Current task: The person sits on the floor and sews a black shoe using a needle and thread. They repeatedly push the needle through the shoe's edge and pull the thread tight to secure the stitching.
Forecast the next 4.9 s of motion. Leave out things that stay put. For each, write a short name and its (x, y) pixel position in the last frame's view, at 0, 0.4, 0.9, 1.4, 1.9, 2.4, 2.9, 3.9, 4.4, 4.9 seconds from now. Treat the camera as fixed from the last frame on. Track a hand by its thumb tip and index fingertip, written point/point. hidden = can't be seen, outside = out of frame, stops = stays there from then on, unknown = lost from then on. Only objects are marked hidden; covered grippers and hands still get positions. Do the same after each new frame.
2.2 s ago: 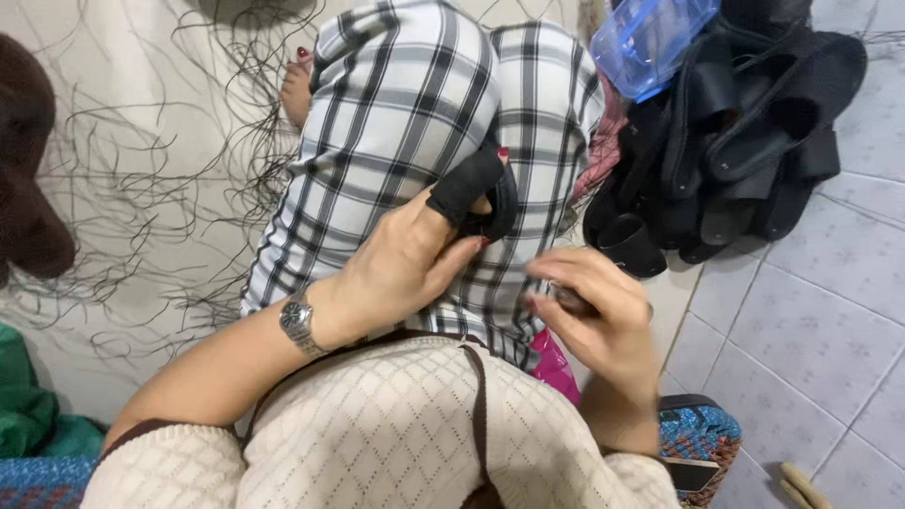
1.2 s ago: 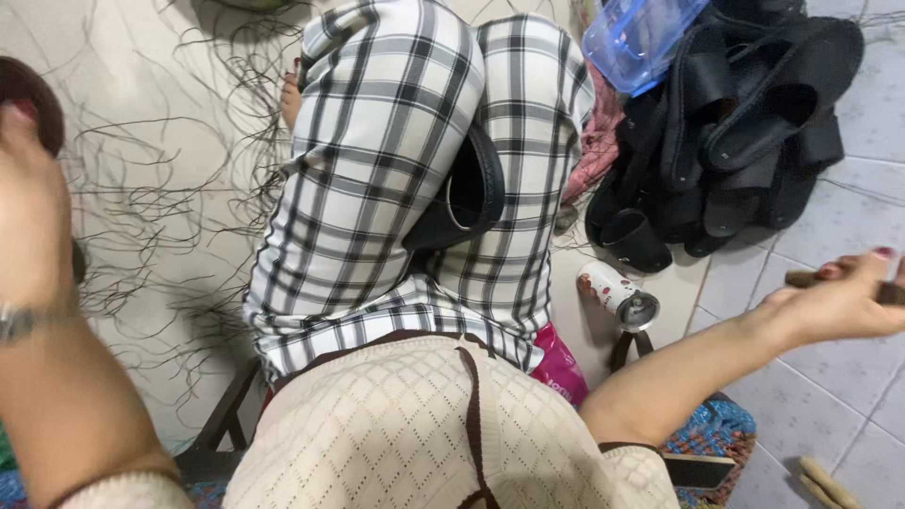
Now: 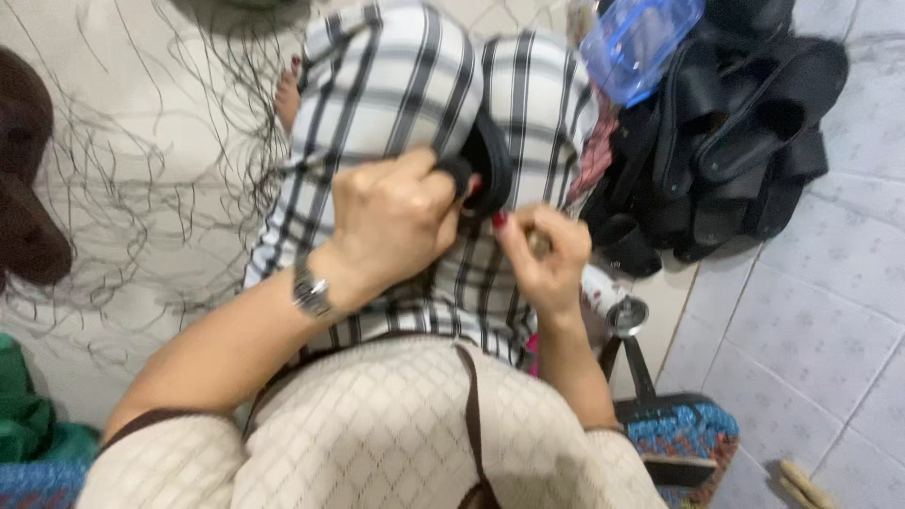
wooden-handled sewing awl: (534, 240) (493, 222) (483, 312) (549, 230) (530, 221) (516, 227) (505, 241) (549, 279) (574, 258) (815, 300)
black sewing thread: hidden hidden hidden (435, 196) (448, 207) (464, 218) (480, 231) (501, 248) (515, 245) (600, 270)
left hand: (461, 195)/(427, 214) (444, 232)/(428, 244) (422, 232)/(419, 229) (339, 113)/(284, 78) (511, 163)/(464, 120) (496, 186)/(452, 148) (443, 257)/(459, 242) (477, 224)/(469, 195) (471, 238)/(458, 228) (46, 53)/(25, 82)
right hand: (498, 219)/(500, 239) (488, 189)/(511, 118) (491, 332)/(461, 316) (540, 235)/(515, 201) (534, 234)/(515, 197) (508, 236)/(507, 210) (501, 242)/(500, 224) (499, 289)/(513, 262) (542, 261)/(540, 262) (878, 288)/(862, 300)

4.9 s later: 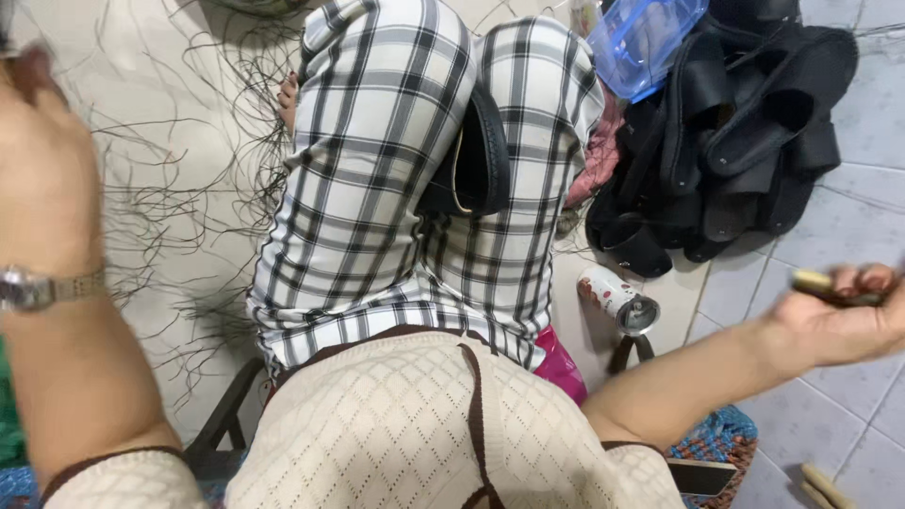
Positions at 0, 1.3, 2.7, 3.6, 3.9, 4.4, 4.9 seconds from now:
black slide sandal: (474, 156) (474, 156) (474, 156) (488, 163) (489, 168) (495, 169) (486, 171)
wooden-handled sewing awl: (831, 287) (557, 222) (529, 266) (567, 294) (556, 290) (580, 259) (832, 299)
black sewing thread: (608, 254) (444, 194) (492, 246) (513, 250) (510, 248) (523, 241) (614, 264)
left hand: (69, 50)/(49, 79) (152, 137)/(92, 131) (469, 269)/(428, 260) (479, 230)/(477, 207) (483, 227)/(483, 194) (464, 235)/(461, 228) (115, 69)/(79, 84)
right hand: (897, 273)/(880, 286) (547, 230)/(519, 202) (525, 266)/(528, 248) (525, 289)/(523, 275) (511, 279)/(514, 273) (547, 263)/(534, 261) (893, 288)/(880, 297)

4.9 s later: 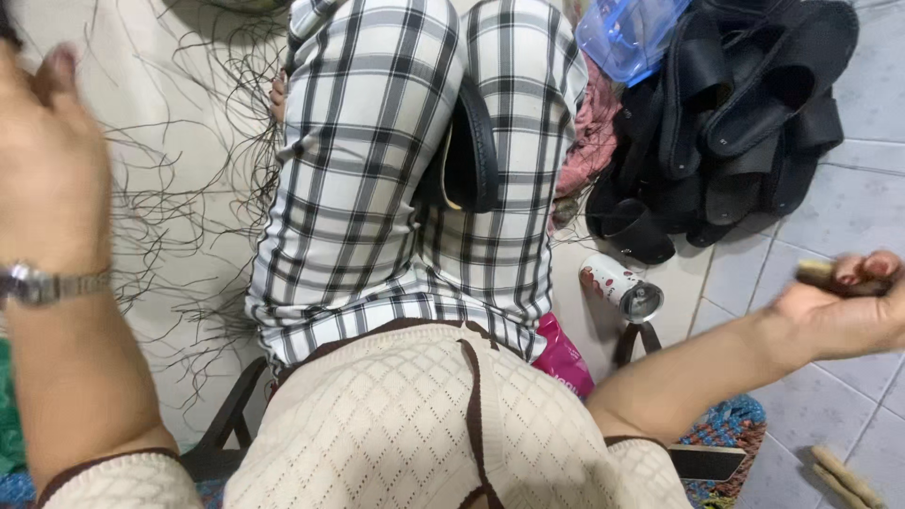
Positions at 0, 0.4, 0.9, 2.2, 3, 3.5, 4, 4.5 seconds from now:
black slide sandal: (467, 153) (467, 153) (467, 153) (491, 150) (469, 167) (469, 167) (469, 167) (479, 160)
wooden-handled sewing awl: (834, 276) (529, 243) (536, 265) (539, 216) (506, 243) (501, 238) (543, 264) (535, 251)
black sewing thread: (608, 243) (483, 215) (483, 229) hidden (483, 227) (473, 223) (490, 240) (484, 235)
left hand: (90, 55)/(53, 71) (454, 213)/(413, 220) (471, 205)/(429, 213) (510, 177)/(484, 137) (454, 254)/(427, 260) (449, 231)/(452, 211) (420, 218)/(431, 194) (487, 213)/(460, 177)
right hand: (897, 261)/(884, 272) (489, 236)/(496, 227) (485, 257)/(480, 245) (540, 243)/(505, 190) (501, 255)/(501, 242) (506, 245)/(497, 229) (536, 288)/(539, 235) (537, 263)/(499, 218)

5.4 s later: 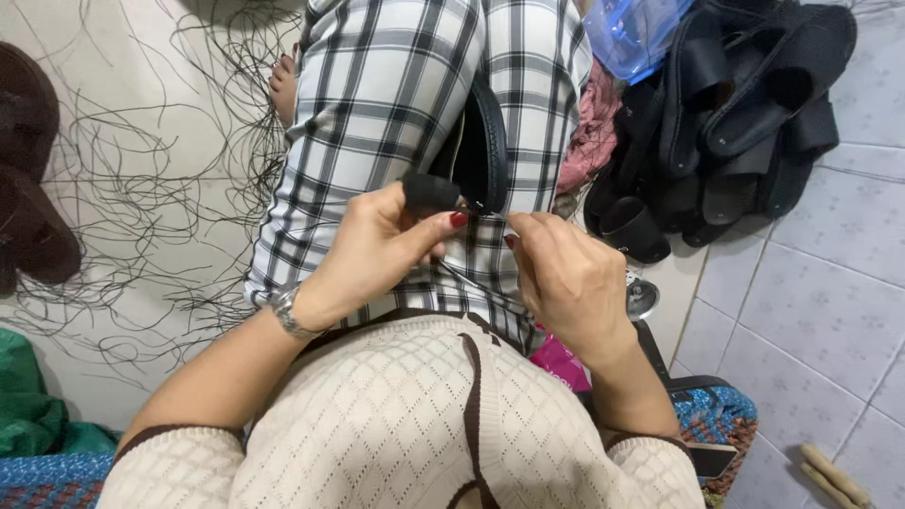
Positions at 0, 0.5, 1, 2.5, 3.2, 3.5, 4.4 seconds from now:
black slide sandal: (478, 150) (485, 145) (486, 146) (474, 148) (474, 148) (465, 128) (479, 136)
wooden-handled sewing awl: (512, 228) (579, 270) (553, 260) (571, 282) (885, 276) (496, 206) (537, 230)
black sewing thread: (481, 213) (527, 231) (508, 230) (482, 268) (607, 243) (570, 231) (489, 206)
left hand: (460, 219)/(458, 212) (465, 225)/(470, 195) (484, 211)/(477, 192) (432, 234)/(433, 214) (71, 254)/(15, 161) (464, 214)/(457, 204) (465, 158)/(442, 185)
right hand: (516, 234)/(505, 217) (578, 289)/(554, 252) (510, 254)/(514, 251) (545, 286)/(527, 275) (899, 253)/(873, 280) (494, 165)/(484, 118) (496, 207)/(499, 219)

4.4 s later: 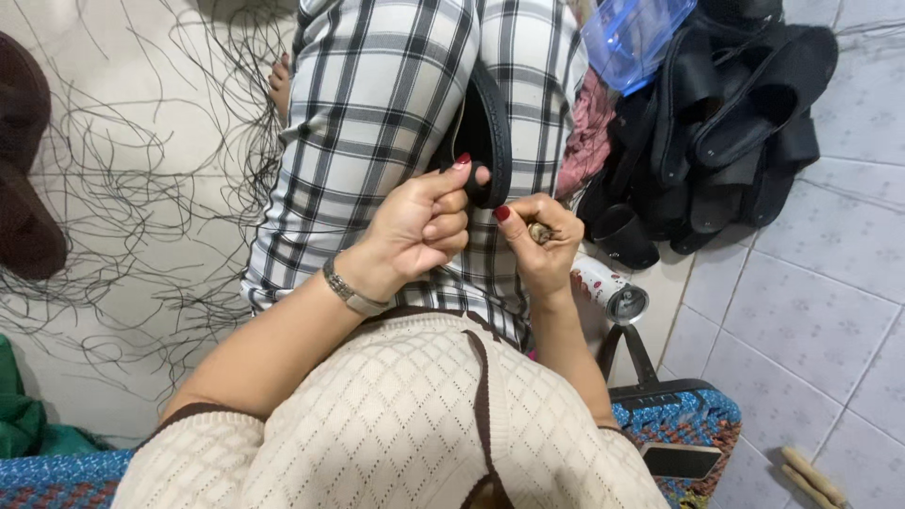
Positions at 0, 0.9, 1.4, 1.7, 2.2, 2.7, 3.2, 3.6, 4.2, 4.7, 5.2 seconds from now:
black slide sandal: (482, 139) (488, 145) (504, 146) (497, 142) (490, 145) stops
wooden-handled sewing awl: (536, 230) (552, 233) (557, 229) (542, 214) (520, 222) (538, 242) (561, 264) (565, 250) (674, 222) (539, 227) (559, 238)
black sewing thread: (489, 206) hidden hidden (323, 172) (471, 229) (492, 227) (505, 239) (513, 237) (520, 215) (490, 208) (343, 170)
left hand: (468, 160)/(445, 185) (487, 254)/(488, 159) (523, 193)/(502, 152) (519, 176)/(478, 160) (443, 261)/(438, 255) (478, 242)/(484, 219) (483, 221)/(485, 184) (466, 230)/(458, 218) (361, 193)/(349, 180) (476, 191)/(439, 209) (182, 90)/(154, 110)
right hand: (496, 208)/(498, 220) (544, 243)/(507, 207) (566, 248)/(521, 195) (546, 223)/(514, 198) (521, 232)/(525, 225) (543, 254)/(521, 236) (515, 273)/(519, 273) (537, 254)/(528, 251) (675, 225)/(691, 190) (496, 210)/(497, 220) (548, 246)/(518, 216)

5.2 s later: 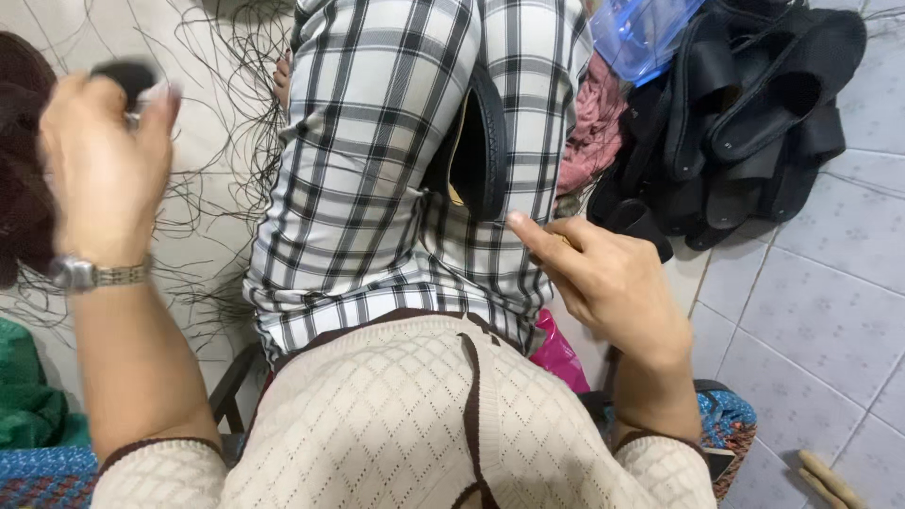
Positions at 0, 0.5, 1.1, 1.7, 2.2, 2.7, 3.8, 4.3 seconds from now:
wooden-handled sewing awl: (557, 239) (551, 231) (532, 215) (510, 238) (534, 252) (549, 260) (532, 240) (503, 228)
black sewing thread: (339, 167) (331, 165) (316, 162) (477, 249) (476, 236) (478, 233) (474, 222) (466, 221)
left hand: (173, 87)/(145, 108) (498, 232)/(464, 177) (497, 171)/(472, 164) (456, 282)/(471, 267) (468, 242)/(469, 226) (452, 236)/(458, 218) (462, 228)/(462, 204) (449, 228)/(449, 215)
right hand: (547, 246)/(514, 216) (558, 249)/(508, 205) (538, 232)/(503, 199) (520, 254)/(513, 240) (539, 267)/(510, 246) (563, 281)/(516, 234) (539, 253)/(493, 214) (514, 241)/(497, 226)

